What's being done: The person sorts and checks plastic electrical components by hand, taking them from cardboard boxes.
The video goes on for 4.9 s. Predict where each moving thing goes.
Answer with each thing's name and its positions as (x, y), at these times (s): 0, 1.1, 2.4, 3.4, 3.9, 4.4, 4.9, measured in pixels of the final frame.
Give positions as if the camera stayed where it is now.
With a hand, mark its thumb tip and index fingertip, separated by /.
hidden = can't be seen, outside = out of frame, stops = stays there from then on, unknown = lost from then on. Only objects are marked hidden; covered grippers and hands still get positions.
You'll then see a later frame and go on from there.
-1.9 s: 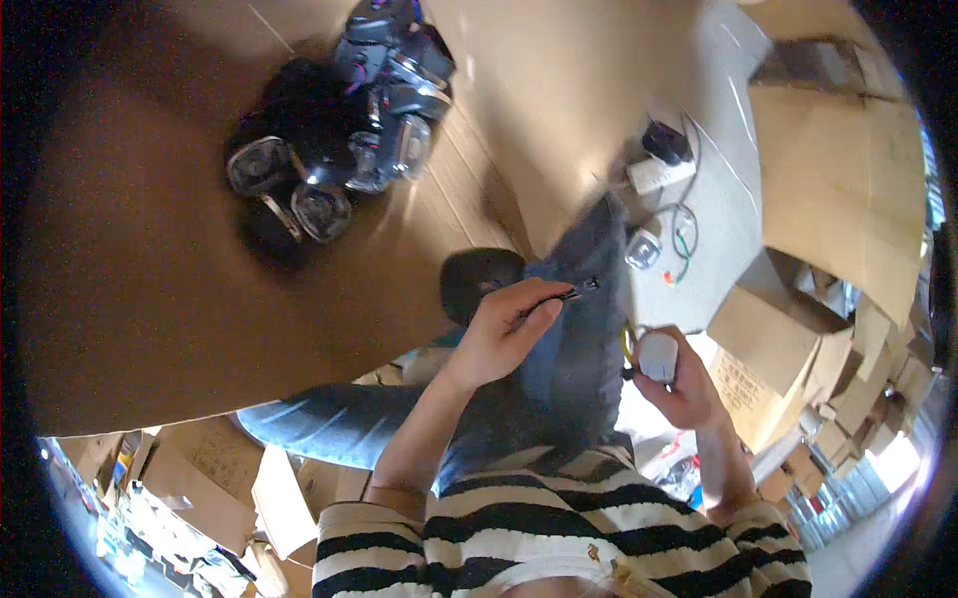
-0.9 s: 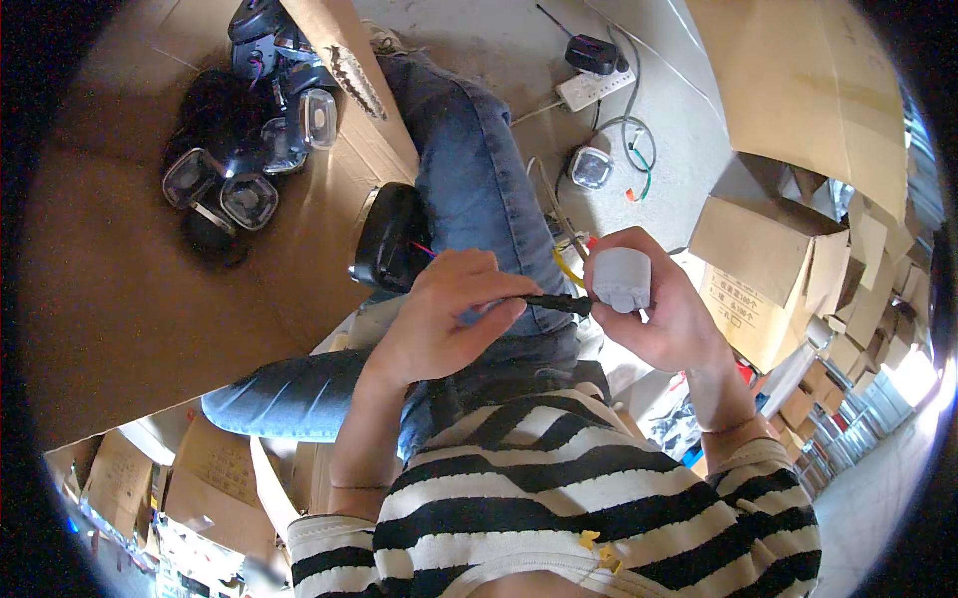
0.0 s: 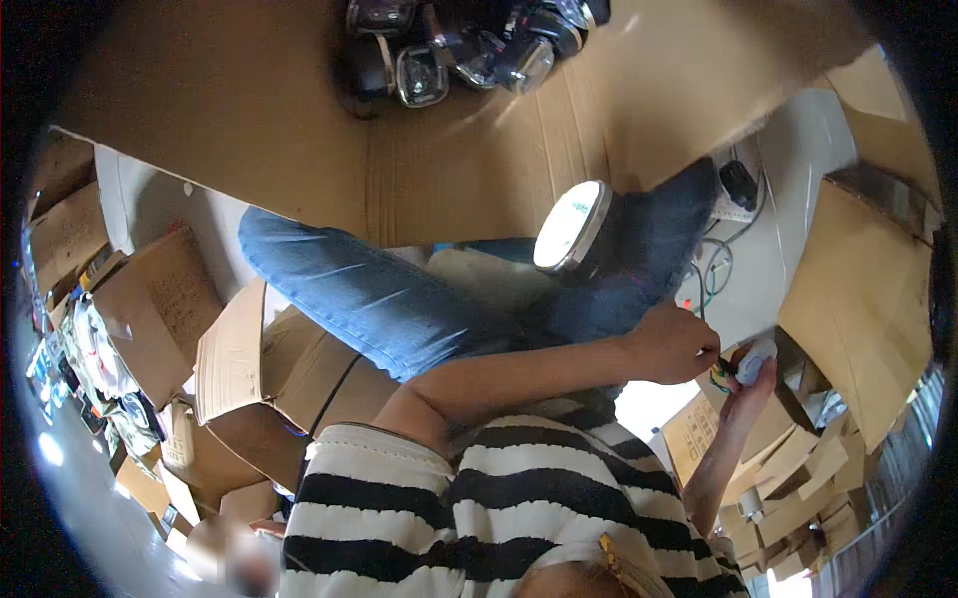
white handheld tester switch with wires: (754, 362) (695, 323) (721, 341) (734, 373) (735, 373) (751, 378) (722, 367)
black chrome-rimmed headlamps with wires: (575, 229) (469, 108) (585, 225) (567, 244) (559, 252) (562, 237) (514, 186)
left hand: (708, 357)/(711, 354) (388, 108)/(378, 109) (624, 334)/(673, 307) (664, 371)/(686, 354) (671, 379)/(685, 358) (589, 313)/(618, 284) (507, 261)/(538, 233)
right hand: (763, 359)/(759, 343) (682, 333)/(692, 303) (693, 362)/(704, 322) (711, 389)/(726, 355) (750, 373)/(736, 357) (768, 378)/(754, 353) (701, 372)/(708, 345)

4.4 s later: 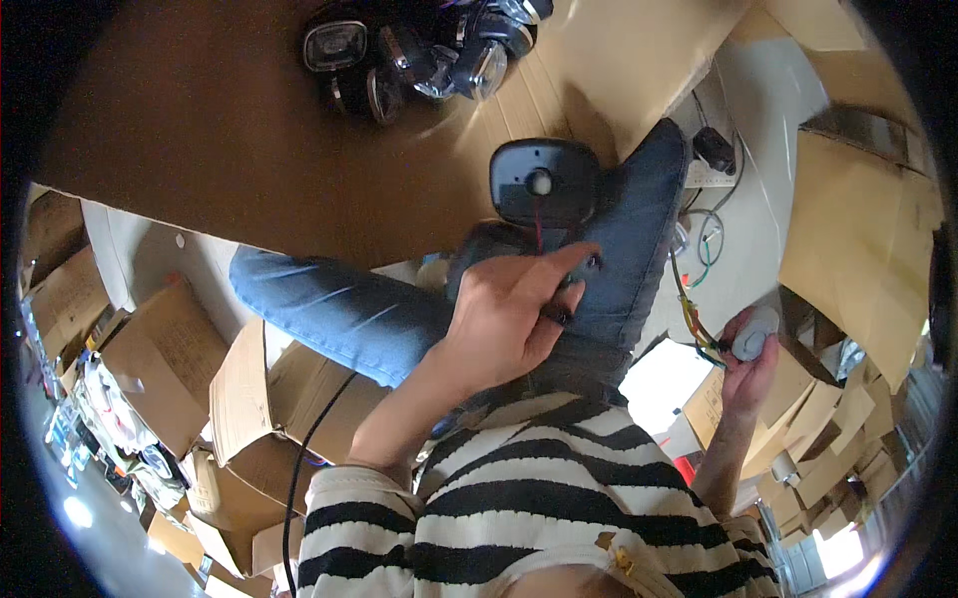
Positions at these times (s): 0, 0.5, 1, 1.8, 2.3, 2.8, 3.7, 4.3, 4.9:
white handheld tester switch with wires: (754, 332) (719, 324) (683, 317) (715, 280) (708, 274) (701, 263) (711, 296) (738, 315) (734, 330)
black chrome-rimmed headlamps with wires: (524, 218) (460, 176) (561, 257) (483, 19) (482, 23) (481, 27) (518, 78) (583, 189) (591, 215)
left hand: (565, 289)/(588, 254) (466, 248)/(492, 216) (403, 149)/(494, 130) outside outside outside (595, 146)/(618, 114) (628, 321)/(674, 296) (618, 332)/(670, 309)
right hand: (772, 329)/(754, 306) (698, 333)/(702, 305) (665, 333)/(670, 294) (699, 291)/(700, 263) (692, 282)/(697, 257) (688, 271)/(688, 245) (690, 316)/(700, 277) (709, 343)/(716, 299) (711, 355)/(719, 315)

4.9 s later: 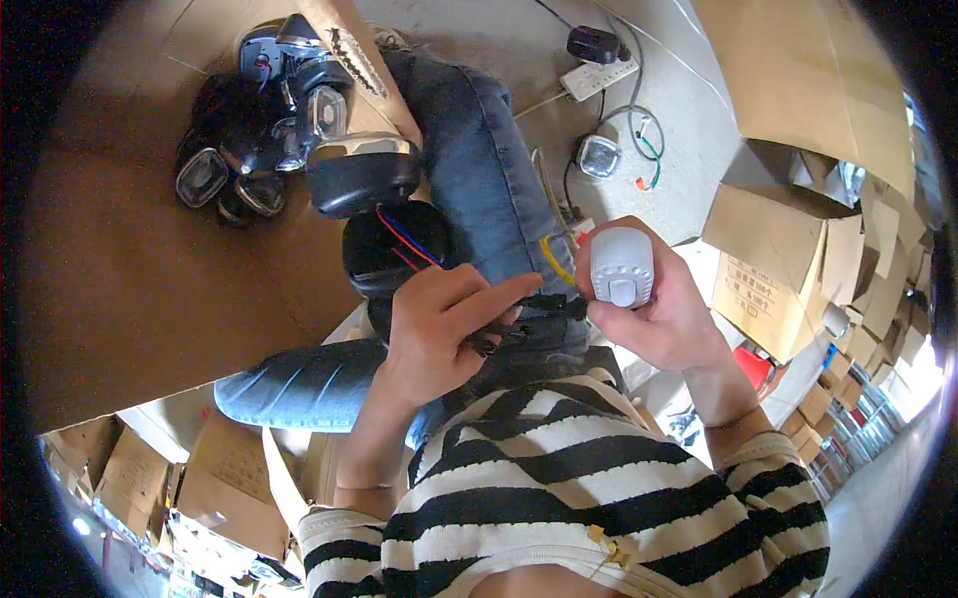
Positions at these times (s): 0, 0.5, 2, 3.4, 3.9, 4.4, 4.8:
white handheld tester switch with wires: (621, 268) (602, 279) (535, 266) (572, 245) (591, 287) (583, 322) (621, 308)
black chrome-rimmed headlamps with wires: (389, 239) (389, 244) (297, 140) (342, 195) (353, 273) (372, 291) (375, 300)
left hand: (492, 328)/(530, 281) (492, 341)/(529, 295) (273, 115)/(281, 123) (430, 233)/(426, 186) (468, 350)/(497, 306) (485, 385)/(512, 338) (523, 374)/(550, 334)
right hand: (599, 314)/(591, 259) (593, 316)/(579, 263) (539, 289)/(521, 254) (553, 283)/(555, 227) (570, 330)/(560, 290) (566, 363)/(557, 314) (609, 345)/(596, 285)

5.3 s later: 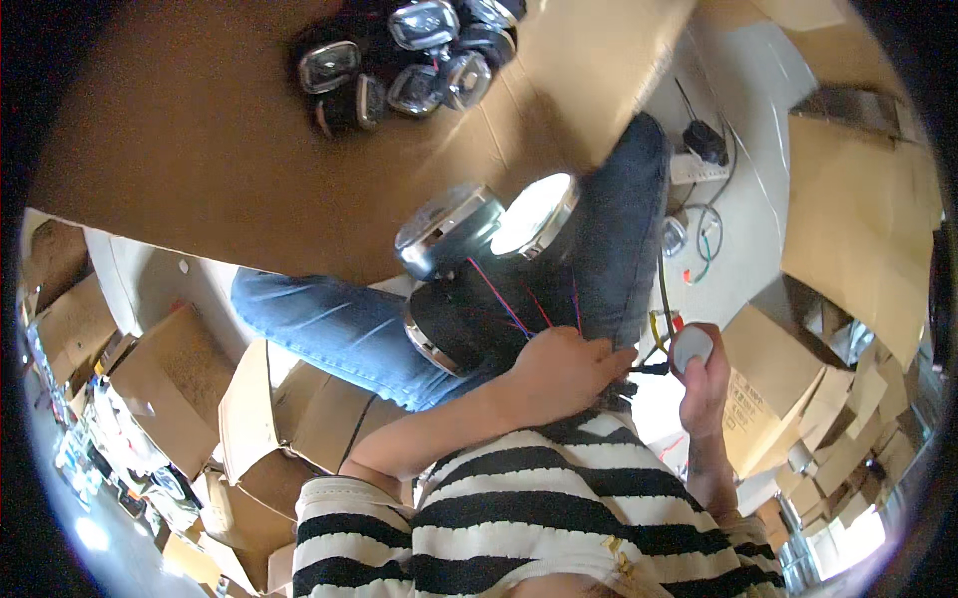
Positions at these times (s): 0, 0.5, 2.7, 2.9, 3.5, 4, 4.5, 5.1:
white handheld tester switch with wires: (692, 350) (699, 283) (688, 287) (690, 295) (698, 318) (693, 322) (717, 312) (727, 278)
black chrome-rimmed headlamps with wires: (486, 272) (473, 172) (486, 188) (485, 207) (491, 220) (483, 226) (492, 236) (433, 374)
left hand: (596, 384)/(633, 352) (420, 144)/(463, 170) (547, 273)/(587, 225) (565, 321)/(611, 281) (565, 341)/(614, 308) (583, 350)/(631, 316) (621, 344)/(652, 317) (455, 495)/(469, 465)
right hand: (685, 356)/(683, 331) (712, 278)/(690, 271) (665, 313)/(669, 264) (672, 324)/(670, 288) (672, 350)/(678, 318) (671, 351)/(674, 303) (713, 319)/(709, 289) (742, 270)/(718, 254)

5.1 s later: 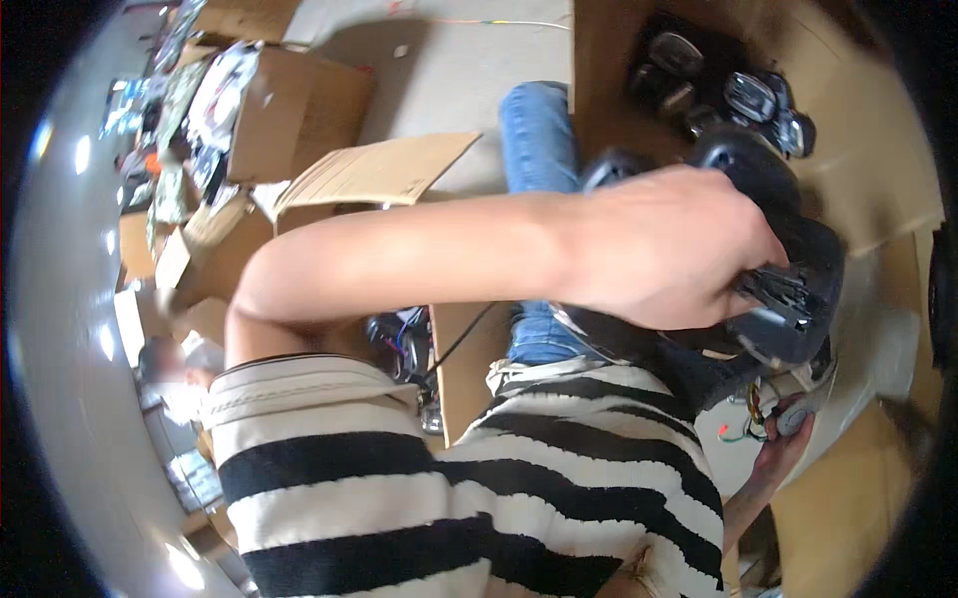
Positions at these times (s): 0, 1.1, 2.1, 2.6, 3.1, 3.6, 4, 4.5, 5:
white handheld tester switch with wires: (795, 416) (792, 398) (806, 414) (811, 381) (795, 386) (803, 345) (796, 399) (812, 440) (819, 441)
black chrome-rimmed headlamps with wires: (718, 247) (379, 324) hidden hidden hidden hidden hidden hidden hidden
black chrome-rimmed headlamps with wires: hidden hidden (740, 146) (709, 159) (754, 152) (780, 240) (779, 254) (788, 275) (799, 282)
left hand: (744, 301)/(759, 291) (348, 307)/(338, 288) (739, 139)/(739, 141) (730, 170)/(724, 169) (765, 185)/(756, 183) (782, 289)/(787, 275) (782, 342)/(806, 333) (779, 380)/(797, 381) (788, 382)/(792, 382)
right hand: (809, 416)/(800, 396) (776, 401)/(797, 379) (792, 411)/(807, 396) (798, 377)/(808, 367) (781, 386)/(800, 366) (780, 353)/(785, 331) (773, 401)/(788, 378) (790, 435)/(815, 414) (796, 437)/(821, 414)

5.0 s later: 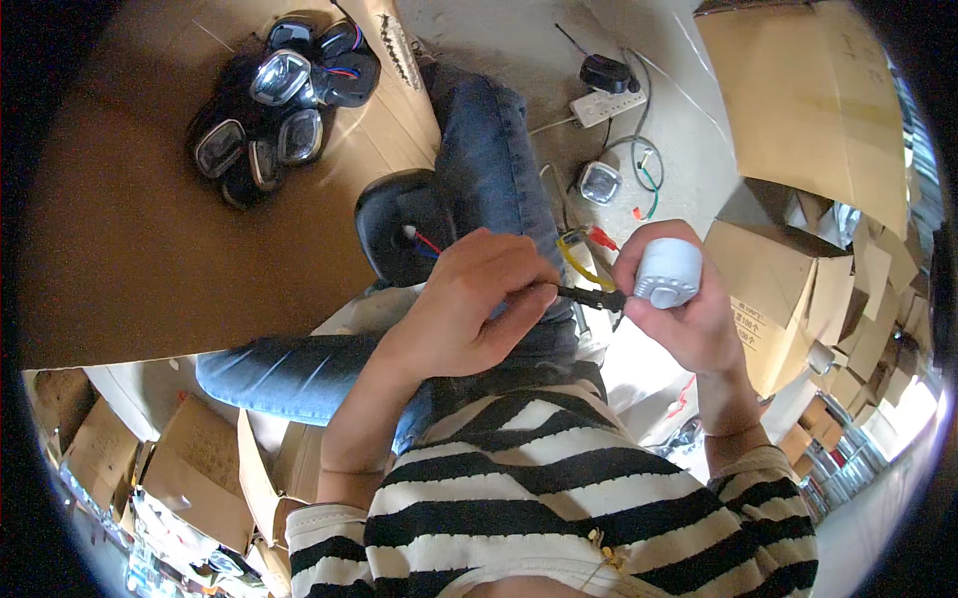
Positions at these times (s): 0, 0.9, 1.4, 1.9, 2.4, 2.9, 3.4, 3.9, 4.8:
white handheld tester switch with wires: (668, 272) (706, 271) (738, 247) (737, 233) (654, 212) (641, 245) (633, 225) (629, 215) (614, 244)
black chrome-rimmed headlamps with wires: (407, 226) (429, 238) (527, 231) (492, 235) (336, 153) (364, 133) (359, 128) (301, 96) (387, 254)
left hand: (541, 296)/(545, 289) (638, 273)/(625, 278) (677, 261)/(670, 268) (665, 260)/(659, 267) (329, 102)/(343, 101) (332, 66)/(336, 66) (341, 49)/(347, 57) (335, 99)/(326, 82) (483, 310)/(521, 274)
right hand: (631, 310)/(629, 252) (691, 287)/(688, 246) (735, 257)/(738, 228) (740, 222)/(727, 208) (642, 217)/(649, 196) (633, 262)/(634, 235) (625, 237)/(625, 191) (609, 230)/(622, 197) (590, 291)/(583, 245)

